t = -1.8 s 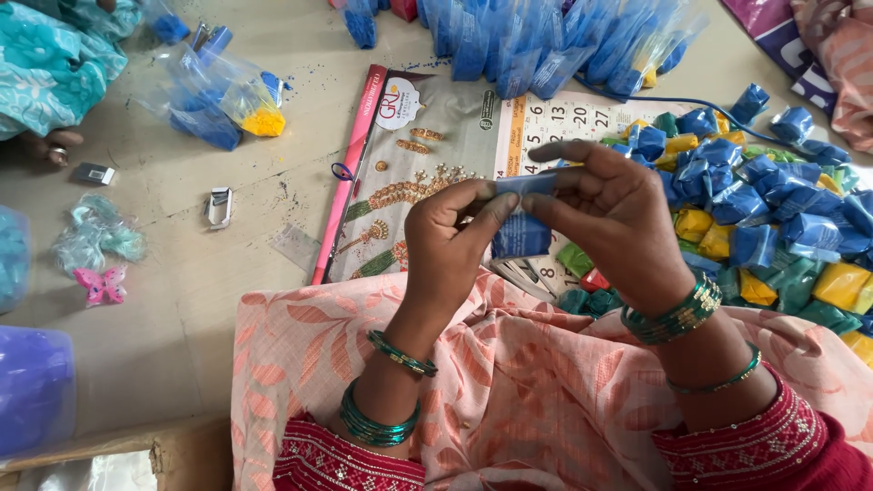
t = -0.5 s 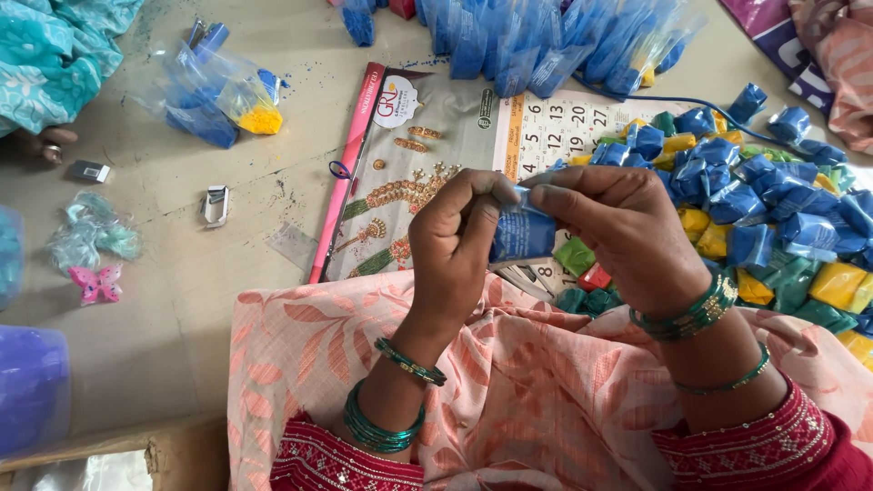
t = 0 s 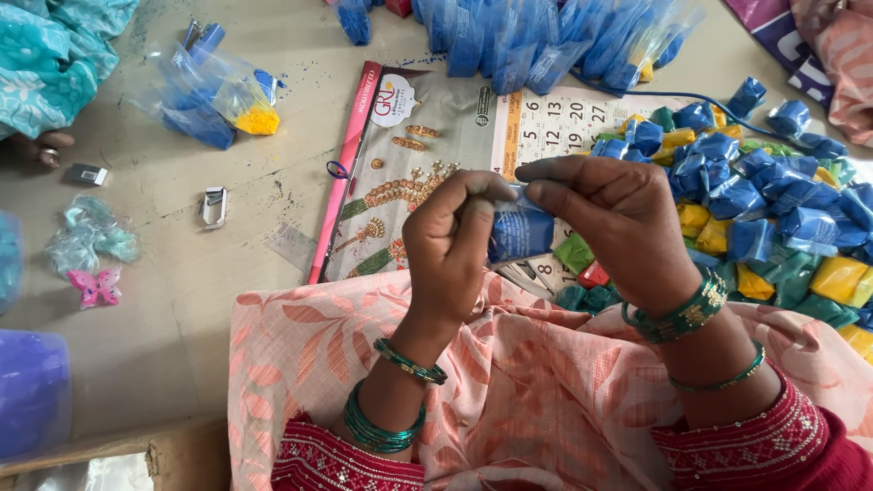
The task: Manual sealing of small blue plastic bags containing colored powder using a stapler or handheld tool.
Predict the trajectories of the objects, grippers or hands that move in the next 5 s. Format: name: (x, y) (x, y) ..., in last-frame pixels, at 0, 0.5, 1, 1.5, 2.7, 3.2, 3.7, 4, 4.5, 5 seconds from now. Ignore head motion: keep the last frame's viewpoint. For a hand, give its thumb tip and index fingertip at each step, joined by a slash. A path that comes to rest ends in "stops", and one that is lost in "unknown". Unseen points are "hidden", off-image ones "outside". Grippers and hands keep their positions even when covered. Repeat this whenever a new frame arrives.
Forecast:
left hand: (486, 195)/(505, 194) (505, 196)/(509, 176) (492, 190)/(490, 167) (505, 200)/(501, 166) (504, 199)/(511, 199) (488, 195)/(501, 202) (480, 191)/(500, 201) (486, 207)/(486, 198) (507, 222)/(503, 207) (514, 214)/(507, 191)
right hand: (539, 195)/(529, 177) (541, 193)/(529, 176) (530, 218)/(517, 172) (534, 199)/(519, 174) (538, 197)/(530, 180) (537, 202)/(533, 185) (557, 225)/(518, 209) (556, 227)/(513, 205) (545, 220)/(535, 198) (544, 212)/(545, 193)

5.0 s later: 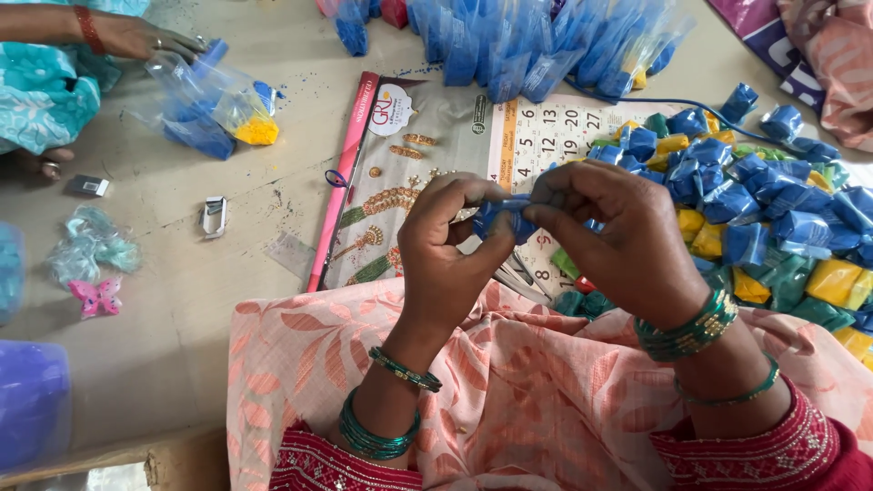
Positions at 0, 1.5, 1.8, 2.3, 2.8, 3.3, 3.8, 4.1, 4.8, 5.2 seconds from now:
folded blue powder packet: (503, 221) (483, 206) (482, 210) (475, 215) (433, 200) (442, 206) (468, 216) (471, 221) (471, 216) (479, 211)
metal stapler: (521, 280) (521, 280) (521, 280) (521, 280) (521, 280) (489, 272) (487, 299) (515, 278) (540, 251) (527, 245)
left hand: (509, 218)/(502, 195) (521, 230)/(501, 178) (508, 211)/(498, 177) (500, 214)/(499, 203) (445, 183)/(453, 177) (454, 189)/(465, 181) (490, 220)/(492, 208) (489, 229)/(493, 214) (503, 246)/(493, 226) (473, 195)/(477, 192)
right hand: (539, 215)/(540, 197) (525, 222)/(520, 205) (516, 221)/(513, 208) (505, 231)/(506, 225) (517, 246)/(529, 233) (506, 246)/(499, 233) (521, 292)/(498, 250) (520, 282)/(498, 244) (517, 264)/(510, 222) (512, 257)/(513, 221)

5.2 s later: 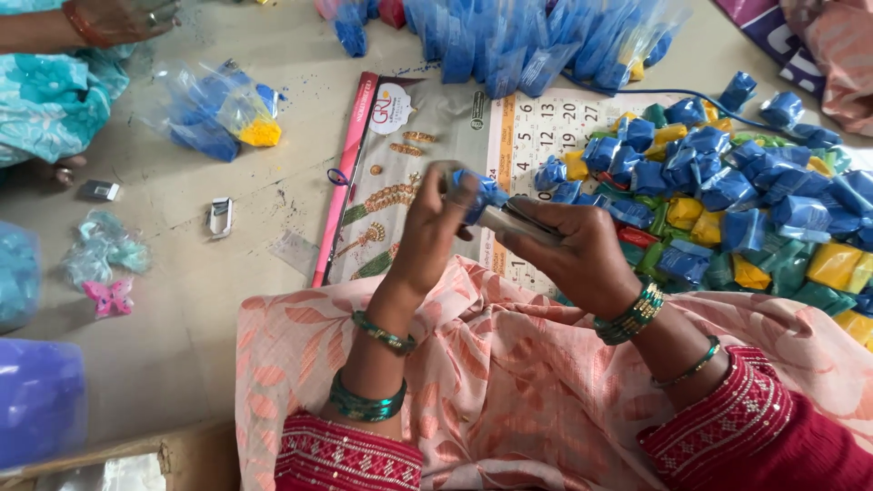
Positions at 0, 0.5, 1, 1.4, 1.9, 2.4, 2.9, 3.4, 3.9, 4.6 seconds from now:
folded blue powder packet: (475, 195) (444, 185) (480, 197) hidden hidden hidden hidden hidden hidden hidden
metal stapler: (518, 224) (507, 235) (523, 263) stops
small bag of blue powder: hidden hidden hidden hidden (542, 68) (513, 85) (474, 196) (459, 178) (459, 178) hidden
bunch of blue powder bags: hidden hidden hidden (492, 51) (492, 51) (492, 51) (492, 51) (492, 51) (479, 40) (419, 206)
left hand: (468, 179)/(473, 177) (408, 171)/(422, 176) (452, 177)/(471, 182) (443, 181)/(446, 190) (442, 178)/(448, 183) (449, 183)/(453, 187) (453, 192)/(460, 195) (469, 200)/(480, 197) (469, 199)/(481, 199) (492, 218)/(496, 220)
right hand: (507, 239)/(509, 205) (493, 247)/(502, 207) (506, 194)/(496, 190) (789, 156)/(808, 160) (540, 121)/(551, 68) (529, 90)/(531, 97) (487, 159)/(492, 160) (469, 49)/outside (498, 47)/(510, 39) (440, 212)/(434, 187)

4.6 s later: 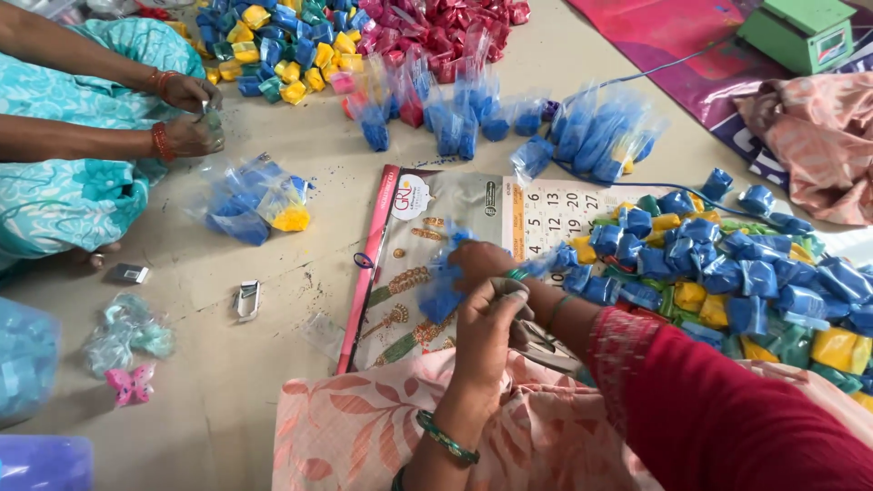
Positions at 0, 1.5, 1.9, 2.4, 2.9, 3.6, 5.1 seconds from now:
bunch of blue powder bags: (445, 280) (478, 250) stops
bunch of blue powder bags: (454, 130) (454, 130) (486, 93) (481, 226) (500, 224) stops
open clear bag of blue powder: hidden hidden hidden hidden (493, 195) (533, 215) (560, 260)
left hand: (520, 292)/(523, 294) (546, 299)/(556, 296) (565, 297)/(576, 296) (543, 294)/(550, 298) (550, 297)/(559, 303) (497, 233)/(525, 228) (527, 266)/(525, 276)
right hand: (456, 283)/(450, 259) (481, 124)/(520, 66) (491, 88)/(501, 79) (504, 219)/(504, 206) (489, 175)/(500, 156) (584, 179)/(570, 180) (587, 247)/(591, 239)

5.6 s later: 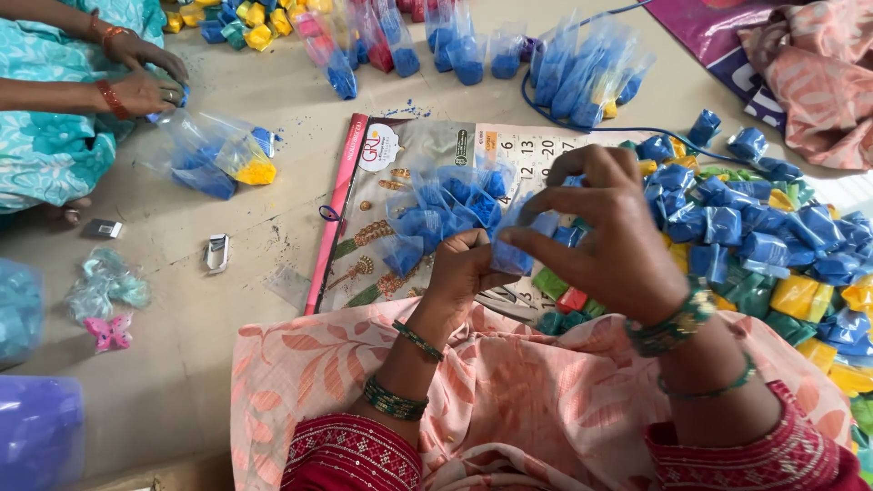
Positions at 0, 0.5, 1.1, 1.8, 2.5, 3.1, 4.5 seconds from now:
open clear bag of blue powder: (516, 245) (519, 251) (542, 222) (504, 214) (492, 209) (520, 236) (524, 231)
left hand: (503, 243)/(488, 256) (507, 250)/(519, 252) (488, 237)/(498, 225) (506, 257)/(508, 236) (497, 253)/(499, 237) (523, 281)/(537, 260) (526, 278)/(533, 254)
right hand: (513, 243)/(526, 215) (554, 253)/(549, 215) (586, 190)/(582, 173) (564, 219)/(548, 207) (517, 263)/(521, 241) (543, 249)/(555, 201) (554, 223)/(564, 222)

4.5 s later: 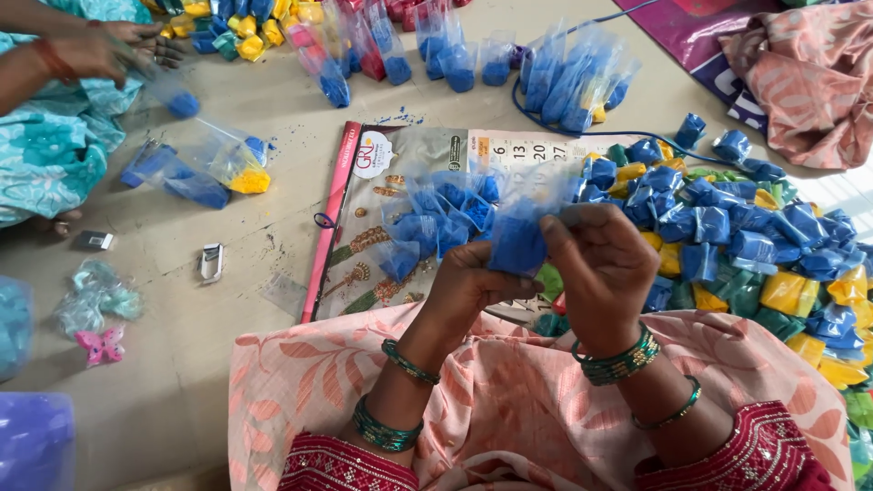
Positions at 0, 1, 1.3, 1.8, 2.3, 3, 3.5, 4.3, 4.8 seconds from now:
open clear bag of blue powder: (520, 235) (530, 224) (528, 225) (519, 238) (515, 242) (498, 256) (514, 257) (510, 264) (510, 270)
left hand: (522, 280)/(529, 257) (533, 257)/(513, 243) (534, 254)/(514, 237) (514, 239)/(505, 234) (504, 237)/(495, 230) (495, 245)/(480, 244) (439, 231)/(427, 210) (444, 240)/(443, 232) (443, 237)/(442, 232)
right hand: (550, 226)/(559, 224) (550, 220)/(557, 209) (550, 218)/(557, 209) (533, 229)/(538, 220) (532, 229)/(535, 220) (516, 243)/(511, 203) (517, 256)/(521, 246) (521, 261)/(521, 261) (520, 256)/(524, 261)

